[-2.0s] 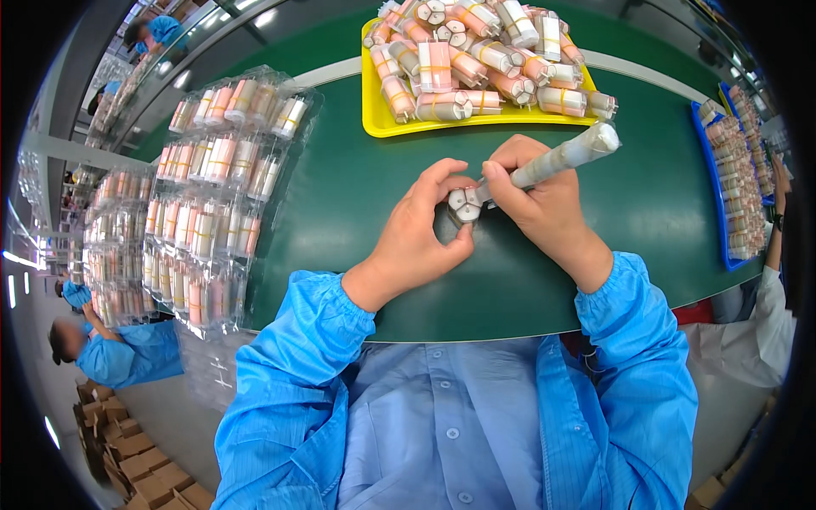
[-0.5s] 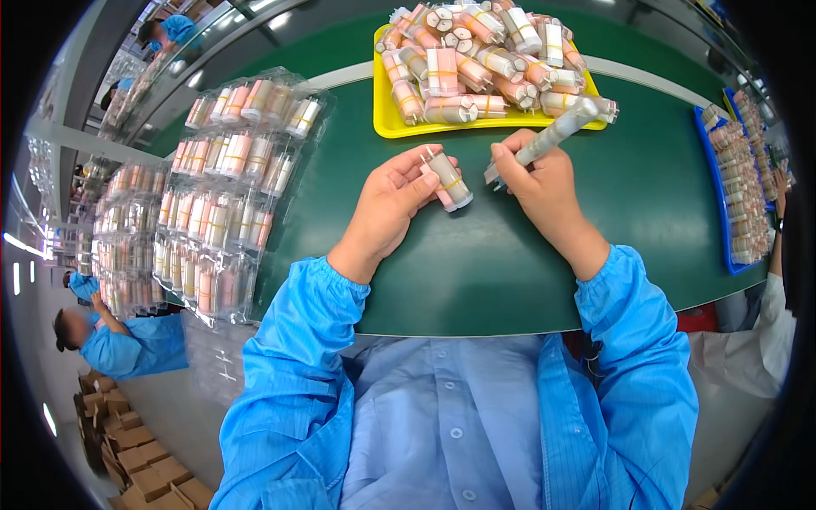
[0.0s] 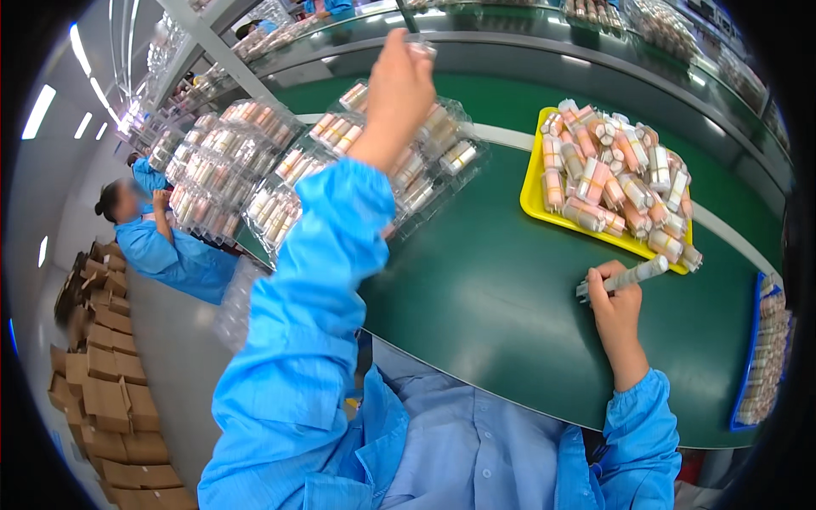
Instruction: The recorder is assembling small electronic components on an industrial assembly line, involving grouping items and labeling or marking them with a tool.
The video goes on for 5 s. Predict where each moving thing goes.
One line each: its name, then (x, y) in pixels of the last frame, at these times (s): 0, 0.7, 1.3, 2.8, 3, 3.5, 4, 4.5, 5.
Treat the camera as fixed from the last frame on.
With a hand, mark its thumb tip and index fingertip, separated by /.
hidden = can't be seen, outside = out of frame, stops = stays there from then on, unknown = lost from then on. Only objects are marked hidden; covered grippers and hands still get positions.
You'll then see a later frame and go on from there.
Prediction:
tape-wrapped hand tool: (625, 278) (626, 277) (640, 245) (417, 395) (444, 380) (476, 355) (502, 353) (598, 294) (596, 285)
banded bundle of three cells: (420, 54) (248, 111) (272, 191) hidden hidden hidden hidden hidden hidden
clear plastic compartment tray: hidden (292, 318) (292, 318) (229, 171) (344, 159) (349, 170) stops
left hand: (426, 64)/(407, 38) (264, 123)/(262, 123) (325, 361)/(318, 352) (227, 321)/(226, 315) (253, 276)/(260, 272) (250, 246)/(255, 240) (247, 248)/(254, 233) (309, 267)/(301, 245) (574, 189)/(565, 164)
right hand: (590, 274)/(594, 284) (594, 272)/(597, 283) (609, 243)/(609, 254) (414, 401)/(397, 389) (439, 390)/(424, 379) (461, 364)/(456, 358) (478, 353)/(477, 346) (570, 293)/(568, 294) (563, 288)/(574, 286)

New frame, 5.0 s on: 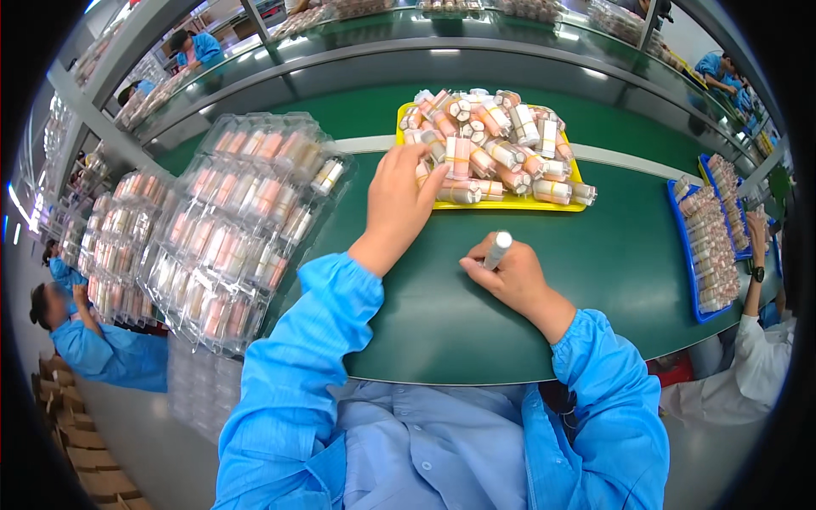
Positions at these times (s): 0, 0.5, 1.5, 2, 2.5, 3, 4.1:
tape-wrapped hand tool: (495, 252) (489, 266) (549, 245) (549, 228) (537, 222) (535, 222) (534, 262)
banded bundle of three cells: (458, 157) (433, 172) (465, 280) (452, 262) (443, 256) (440, 249) (466, 280)
left hand: (442, 172)/(427, 152) (453, 192)/(434, 156) (465, 293)/(470, 259) (440, 248)/(452, 237) (422, 231)/(453, 236) (421, 228)/(446, 228) (467, 291)/(466, 260)
right hand: (462, 266)/(474, 261) (458, 276)/(471, 268) (485, 251)/(496, 252) (499, 234)/(504, 246) (509, 218)/(503, 239) (505, 221)/(502, 237) (481, 260)/(491, 263)

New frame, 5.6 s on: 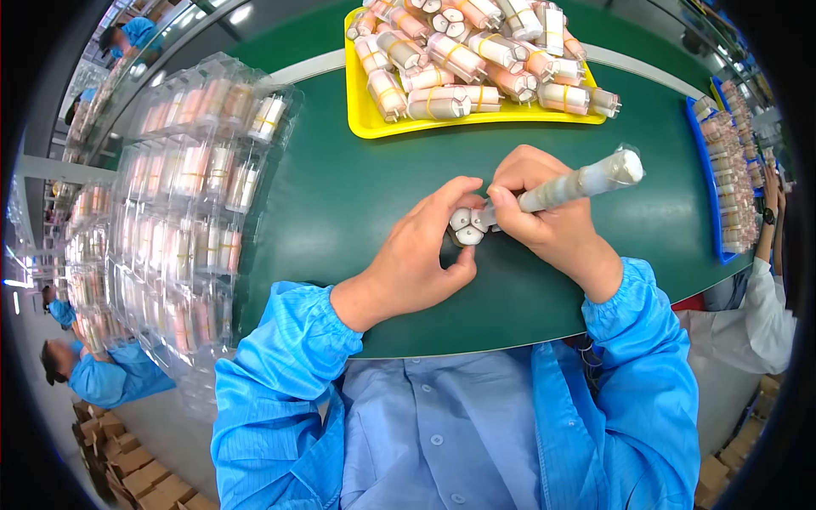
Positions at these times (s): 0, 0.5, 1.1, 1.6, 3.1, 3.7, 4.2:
tape-wrapped hand tool: (561, 190) (570, 144) (536, 157) (540, 157) (578, 151) (554, 175) (570, 164)
banded bundle of three cells: (467, 226) (448, 209) (303, 163) stops
banded bundle of three cells: (439, 105) (439, 105) (439, 105) (452, 100) (455, 201) (469, 209) (471, 206)
left hand: (468, 251)/(474, 181) (446, 208)/(436, 171) (304, 155)/(282, 130) (448, 115)/(453, 71) (472, 223)/(469, 169) (484, 232)/(469, 170) (479, 233)/(470, 167)
right hand: (488, 195)/(500, 197) (507, 148)/(506, 156) (484, 169)/(494, 177) (490, 167)/(501, 172) (513, 153)/(518, 165) (488, 182)/(501, 183) (502, 166)/(512, 174)

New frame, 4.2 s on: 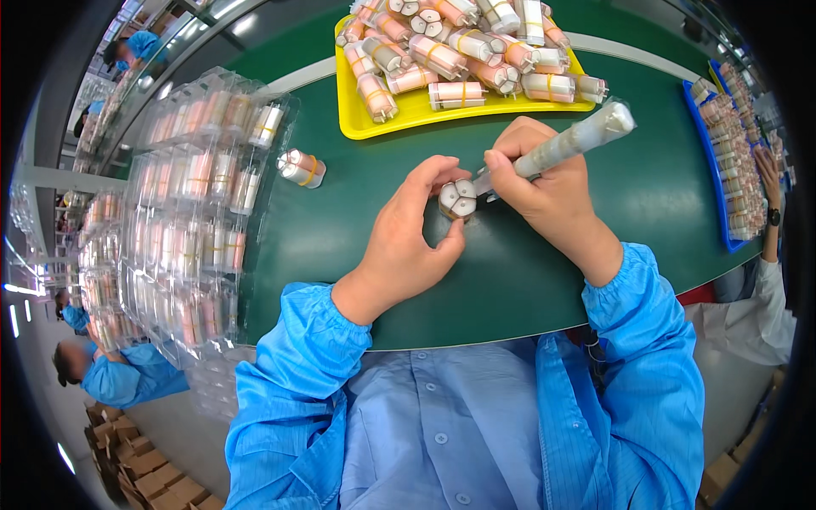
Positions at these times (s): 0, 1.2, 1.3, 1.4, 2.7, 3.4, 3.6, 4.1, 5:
tape-wrapped hand tool: (555, 152) (515, 186) (515, 187) (516, 185) (491, 186) (543, 160) (565, 164) (536, 180) (532, 173)
banded bundle of three cells: (458, 199) (419, 172) (422, 175) (425, 177) hidden (297, 206) stops
banded bundle of three cells: (375, 98) (375, 98) (375, 98) (375, 98) (375, 98) (424, 170) (448, 197) (455, 207) (458, 207)
left hand: (470, 227)/(455, 162) (389, 159)/(407, 129) (392, 161)/(409, 129) (397, 165)/(410, 133) (373, 154)/(339, 133) (439, 186)/(419, 144) (455, 217)/(440, 167) (464, 224)/(453, 181) (460, 223)/(448, 171)
right hand: (486, 158)/(497, 166) (456, 205)/(478, 192) (455, 206)/(477, 192) (454, 206)/(477, 191) (450, 205)/(471, 193) (481, 162)/(498, 166) (488, 160)/(504, 165) (472, 183)/(487, 187) (470, 180)/(486, 182)

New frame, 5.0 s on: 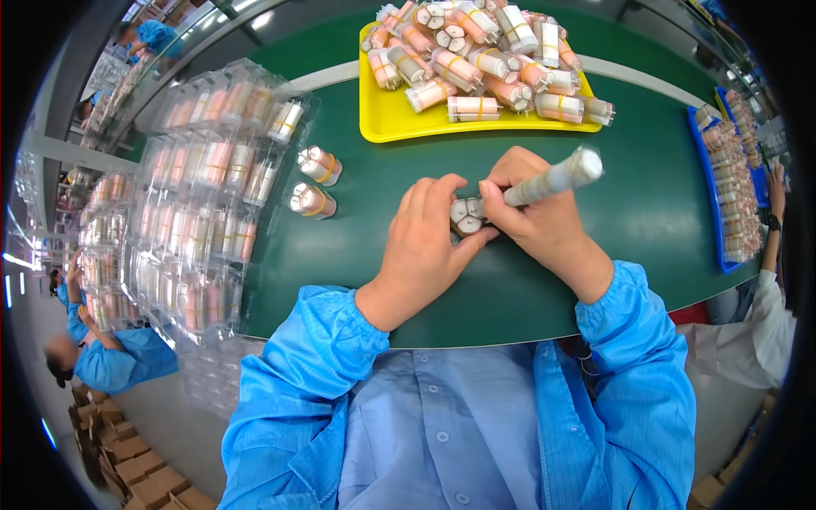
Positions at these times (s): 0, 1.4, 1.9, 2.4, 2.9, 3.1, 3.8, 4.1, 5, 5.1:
tape-wrapped hand tool: (538, 186) (504, 221) (514, 209) (521, 199) (517, 202) (515, 200) (515, 203) (512, 202) (505, 210) (511, 210)
banded bundle of three cells: (312, 201) (312, 201) (312, 201) (312, 190) (128, 306) hidden hidden hidden hidden hidden
banded bundle of three cells: (467, 214) (433, 192) (353, 239) hidden hidden hidden hidden hidden hidden hidden
left hand: (466, 230)/(459, 179) (406, 173)/(430, 143) (363, 243)/(328, 196) (332, 194)/(299, 180) (142, 295)/(125, 293) (152, 286)/(138, 282) (110, 267)/(105, 270) (128, 248)/(119, 250) (176, 206)/(170, 188) (305, 193)/(272, 164)
right hand: (480, 189)/(494, 191) (464, 222)/(479, 211) (472, 208)/(490, 205) (480, 199)/(494, 199) (478, 201)/(492, 202) (478, 201)/(492, 201) (477, 203)/(489, 203) (478, 202)/(490, 202) (470, 212)/(486, 210) (471, 211)/(487, 211)

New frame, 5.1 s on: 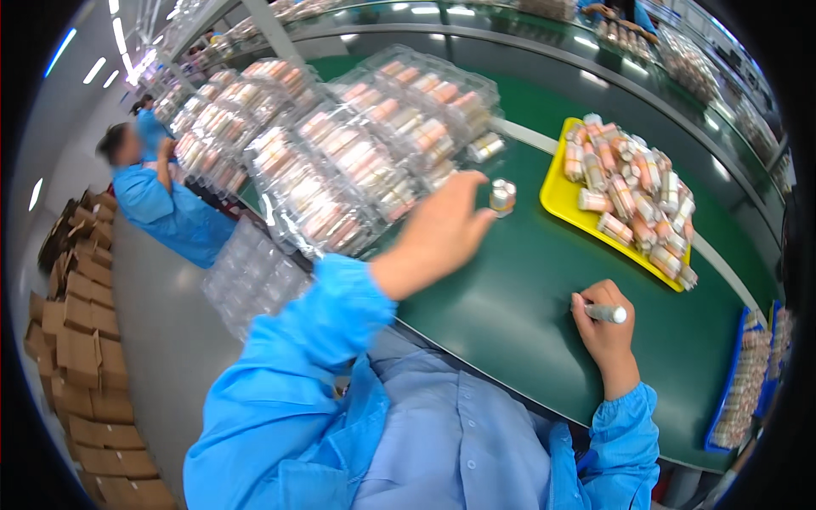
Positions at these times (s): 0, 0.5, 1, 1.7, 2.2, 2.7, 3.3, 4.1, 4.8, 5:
tape-wrapped hand tool: (600, 311) (601, 311) (601, 311) (582, 317) (575, 314) (570, 314) (611, 297) (647, 316) (627, 316) (647, 304)
banded bundle of three cells: (502, 196) (376, 147) hidden hidden hidden hidden hidden hidden hidden hidden
banded bundle of three cells: (594, 172) (594, 172) (594, 172) (594, 172) (594, 172) (594, 172) (579, 220) (575, 305) (567, 305) (573, 293)
left hand: (482, 208)/(471, 171) (375, 160)/(369, 120) (313, 187)/(313, 186) outside (491, 503)/(502, 502) (615, 192)/(612, 176) (573, 218)/(582, 211) (562, 319)/(590, 288) (558, 319)/(583, 274) (562, 312)/(588, 268)
right hand: (574, 297)/(586, 302) (578, 298)/(586, 302) (572, 299)/(581, 303) (560, 305)/(572, 308) (557, 304)/(570, 308) (555, 305)/(565, 306) (581, 289)/(591, 293) (606, 289)/(611, 294) (589, 292)/(596, 297) (604, 285)/(607, 294)

